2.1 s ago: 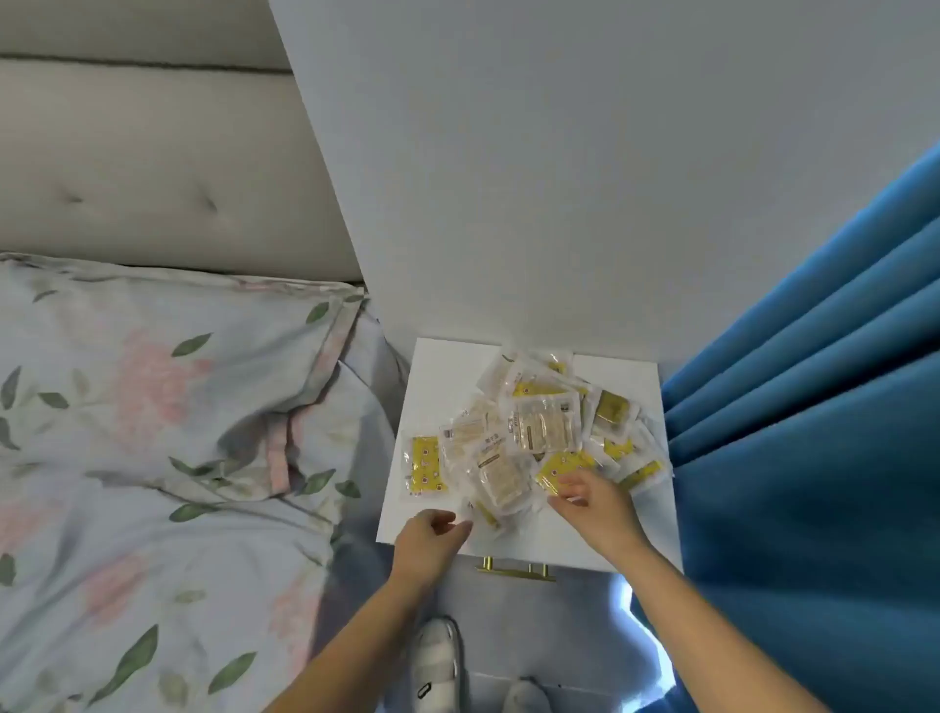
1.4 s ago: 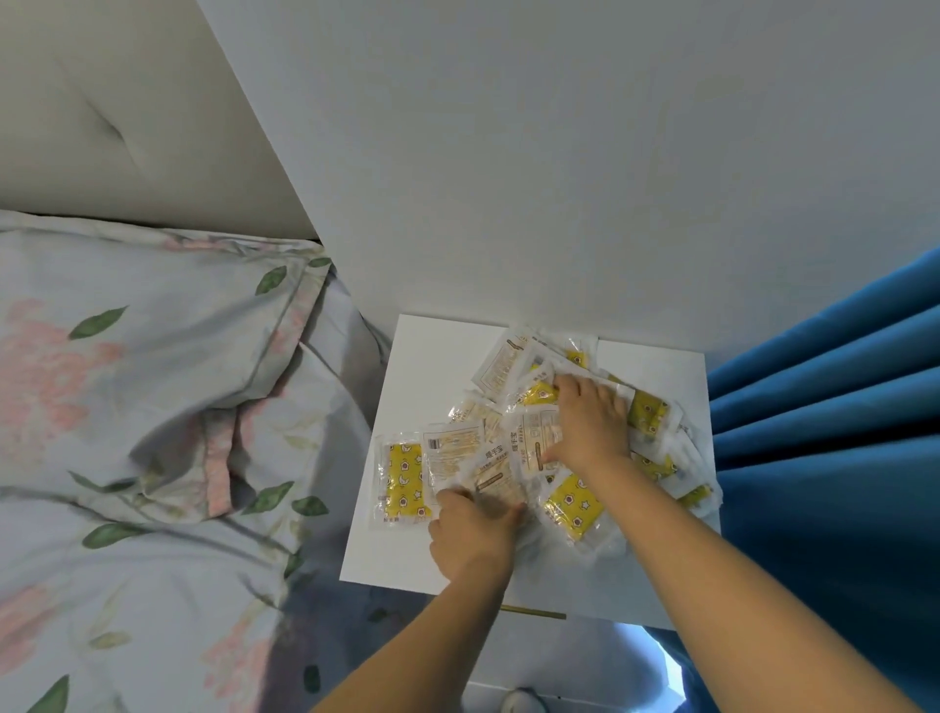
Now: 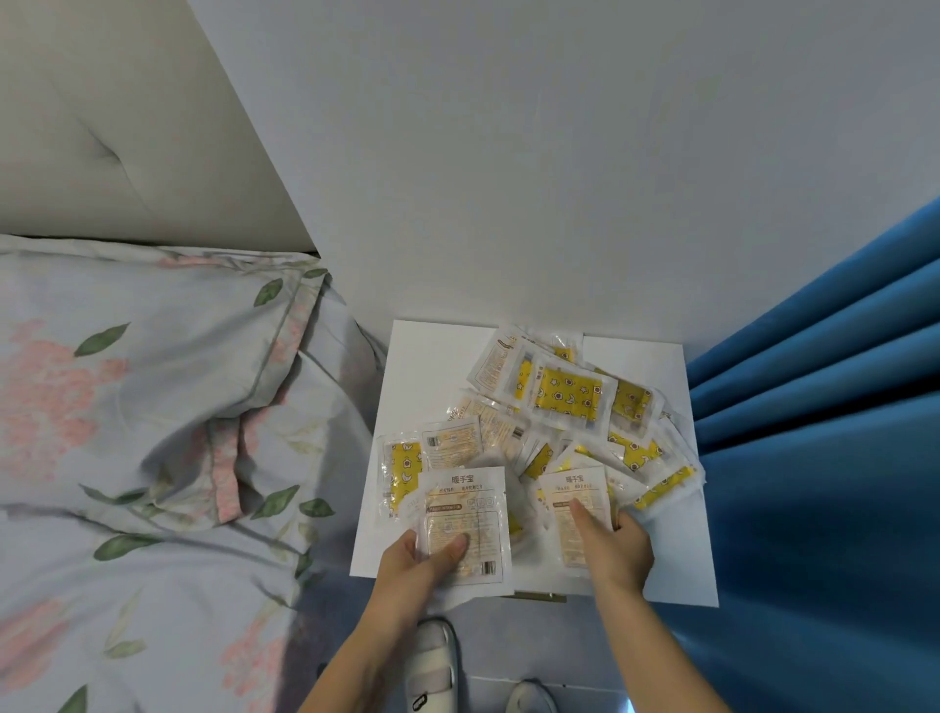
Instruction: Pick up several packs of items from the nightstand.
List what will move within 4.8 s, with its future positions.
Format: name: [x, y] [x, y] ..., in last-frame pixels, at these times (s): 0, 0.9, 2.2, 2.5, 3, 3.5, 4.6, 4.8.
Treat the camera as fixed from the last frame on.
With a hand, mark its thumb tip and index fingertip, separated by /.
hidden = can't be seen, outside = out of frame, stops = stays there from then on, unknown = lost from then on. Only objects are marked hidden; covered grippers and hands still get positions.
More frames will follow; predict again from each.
stack of white packets with beige labels: [464, 529] [460, 524] outside hidden hidden hidden hidden hidden
fanned bunch of white and yellow packets: [577, 515] [555, 499] outside hidden hidden hidden hidden hidden
left hand: [466, 547]/[462, 535] [457, 534]/[451, 520] outside unknown
right hand: [575, 500]/[585, 505] [548, 485]/[566, 485] outside/[483, 698] unknown

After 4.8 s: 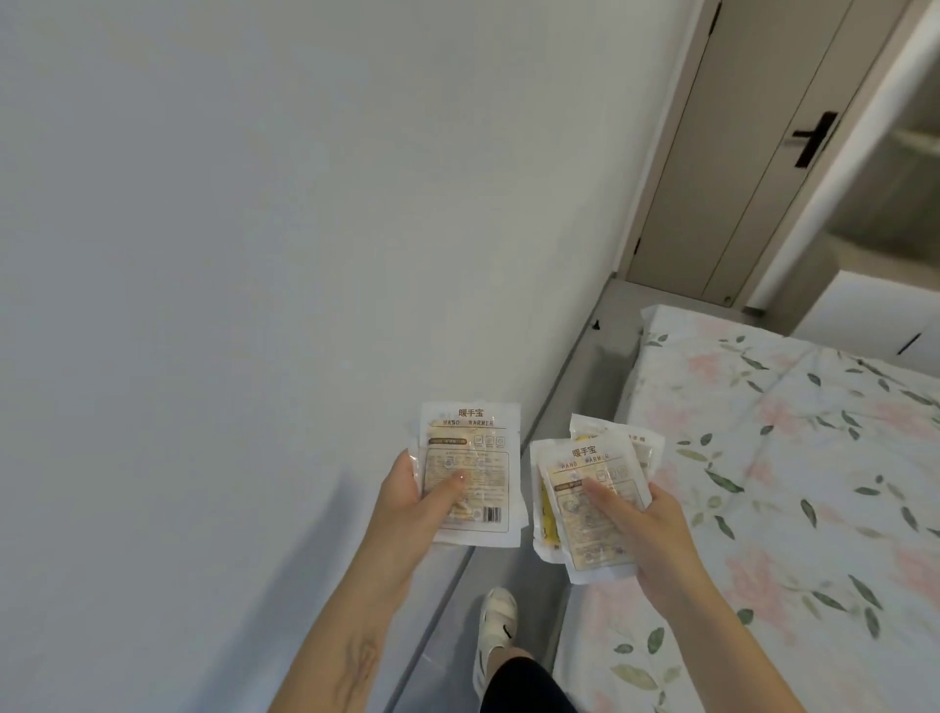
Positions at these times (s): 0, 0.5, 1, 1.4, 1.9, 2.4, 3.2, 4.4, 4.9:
stack of white packets with beige labels: [470, 473] [567, 299] [622, 213] [637, 182] [651, 165] [709, 129] [832, 111] outside outside
fanned bunch of white and yellow packets: [593, 501] [649, 326] [677, 236] [684, 202] [699, 173] [748, 141] [851, 121] outside outside
left hand: [462, 475]/[458, 453] [565, 291]/[564, 282] [622, 204]/[620, 199] [638, 174]/[637, 170] [653, 157]/[653, 153] [711, 124]/[713, 119] [832, 106]/[838, 103] outside outside
right hand: [582, 480]/[584, 471] [644, 310]/[646, 311] [673, 224]/[676, 224] [681, 190]/[684, 192] [697, 163]/[698, 165] [743, 132]/[746, 135] [855, 108]/[858, 112] outside outside

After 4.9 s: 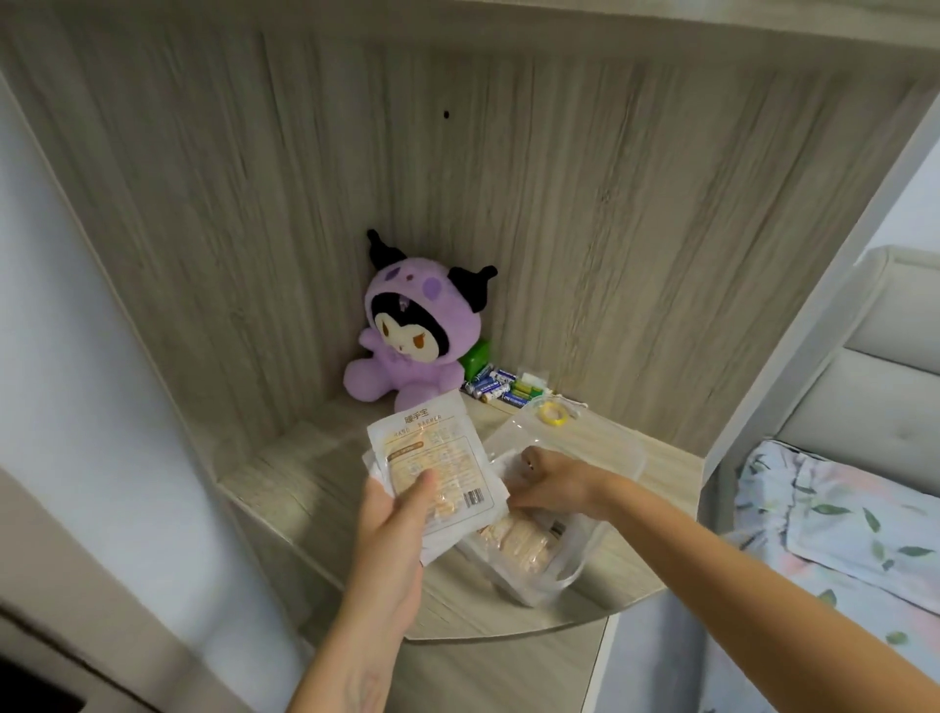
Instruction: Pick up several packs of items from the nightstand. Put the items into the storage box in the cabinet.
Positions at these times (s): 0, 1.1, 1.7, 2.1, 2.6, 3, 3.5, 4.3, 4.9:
stack of white packets with beige labels: [436, 470] [498, 469] [524, 530] [515, 521] [509, 519] [516, 520] [516, 520] hidden hidden
fanned bunch of white and yellow packets: [519, 532] [544, 562] hidden hidden hidden hidden hidden hidden hidden
left hand: [436, 473]/[422, 440] [512, 481]/[494, 440] [443, 473]/[460, 487] [439, 477]/[455, 505] [433, 475]/[448, 495] [494, 435]/[496, 443] outside unknown
right hand: [494, 497]/[513, 477] [474, 429]/[490, 433] [495, 502]/[520, 477] [478, 492]/[518, 479] [501, 468]/[514, 484] [609, 440]/[597, 452] outside unknown

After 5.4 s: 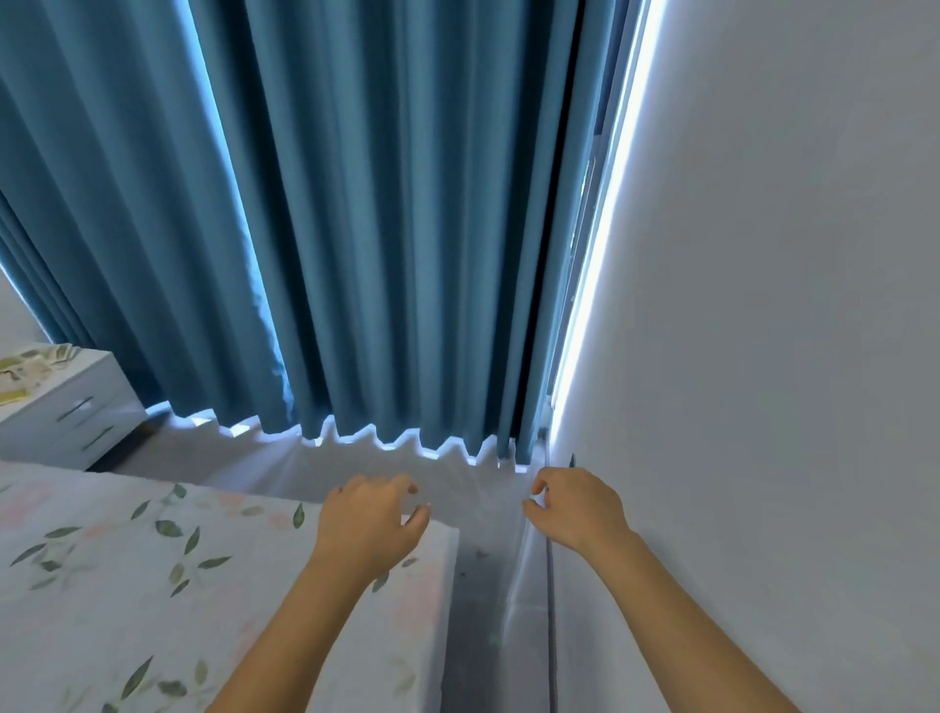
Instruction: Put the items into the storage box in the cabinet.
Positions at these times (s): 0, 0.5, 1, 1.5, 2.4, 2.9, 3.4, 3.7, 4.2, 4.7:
stack of packets with yellow patterned front: hidden hidden hidden [10, 393] [10, 393] [10, 393] [7, 395] [9, 400] outside outside
left hand: [430, 499]/[419, 482] [419, 305]/[407, 306] [353, 254]/[340, 258] [243, 257]/[221, 265] outside outside outside [0, 392]/[2, 400] outside outside
right hand: [530, 495]/[534, 493] [469, 313]/[473, 306] [396, 244]/[394, 242] [269, 243]/[261, 242] [19, 279]/[16, 282] outside [9, 380]/[5, 381] [5, 389]/[8, 390] [13, 373]/[12, 370] [34, 373]/[46, 360]

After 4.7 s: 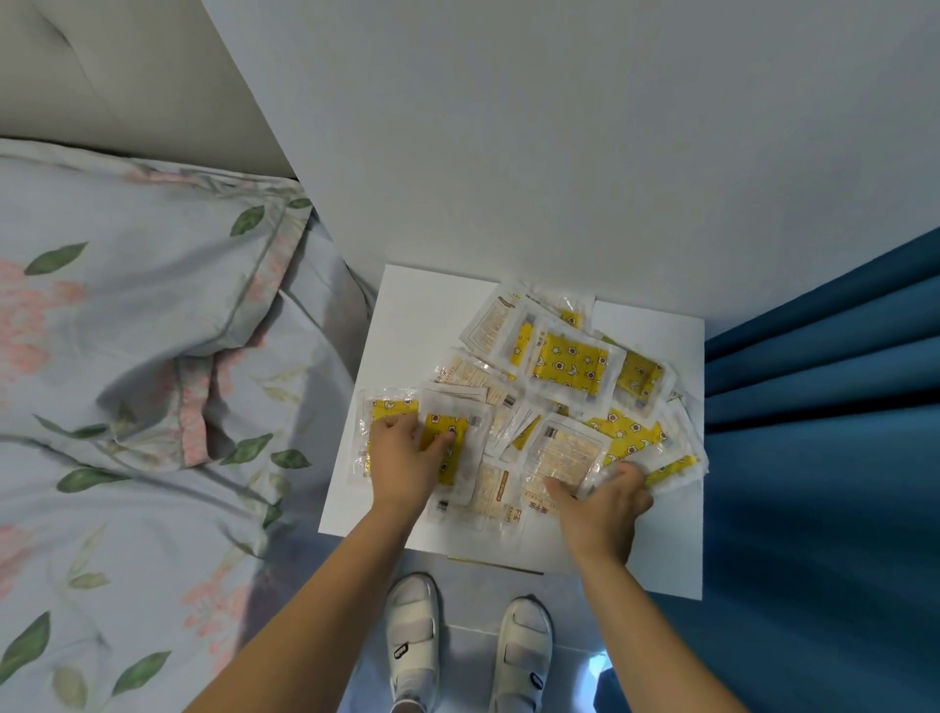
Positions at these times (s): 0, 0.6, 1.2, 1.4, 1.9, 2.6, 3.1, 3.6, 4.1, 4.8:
stack of packets with yellow patterned front: [445, 445] [459, 451] [360, 476] [344, 484] [350, 494] [198, 620] hidden hidden hidden hidden
stack of clear packets with beige backs: [562, 460] [550, 472] [456, 542] [458, 551] [481, 526] [420, 499] hidden hidden hidden hidden
left hand: [450, 431]/[423, 451] [465, 440]/[453, 462] [352, 464]/[357, 457] [331, 470]/[338, 464] [341, 480]/[348, 474] [155, 614]/[176, 590] unknown
right hand: [543, 484]/[606, 469] [519, 485]/[574, 466] [465, 560]/[434, 473] [475, 562]/[433, 489] [460, 547]/[460, 468] [396, 526]/[388, 469] unknown

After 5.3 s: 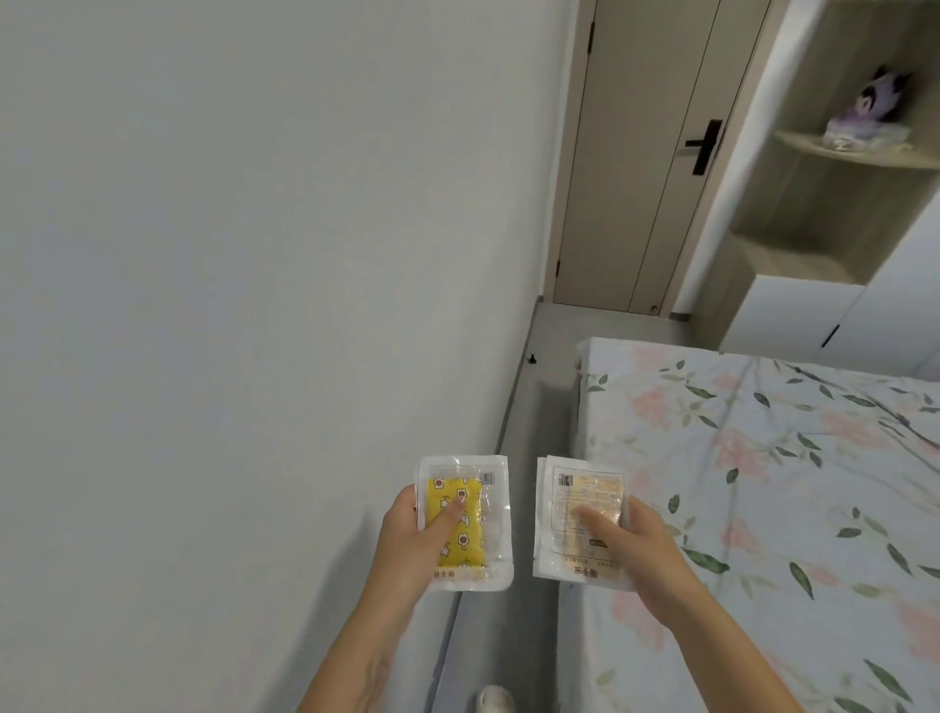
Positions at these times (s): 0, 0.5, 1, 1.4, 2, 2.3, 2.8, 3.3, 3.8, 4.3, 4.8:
stack of packets with yellow patterned front: [463, 522] [541, 289] [550, 215] [581, 184] [610, 159] [649, 133] [747, 129] [824, 107] [824, 113] [828, 117] [859, 116]
stack of clear packets with beige backs: [583, 522] [617, 295] [606, 212] [630, 181] [643, 155] [677, 131] [777, 124] [866, 98] [855, 126] stops
left hand: [461, 497]/[454, 494] [539, 275]/[534, 278] [551, 205]/[548, 208] [582, 175]/[579, 178] [612, 151]/[610, 154] [652, 126]/[650, 128] [751, 123]/[751, 125] [830, 100]/[830, 101] [829, 106]/[829, 109] [832, 109]/[832, 113] [842, 106]/[843, 109]
right hand: [579, 507]/[575, 497] [615, 305]/[612, 303] [606, 223]/[605, 224] [629, 192]/[627, 194] [645, 165]/[644, 166] [680, 139]/[679, 140] [780, 130]/[783, 131] [870, 101]/[874, 102] [848, 130]/[852, 139] [842, 130]/[845, 141] [862, 110]/[859, 116]

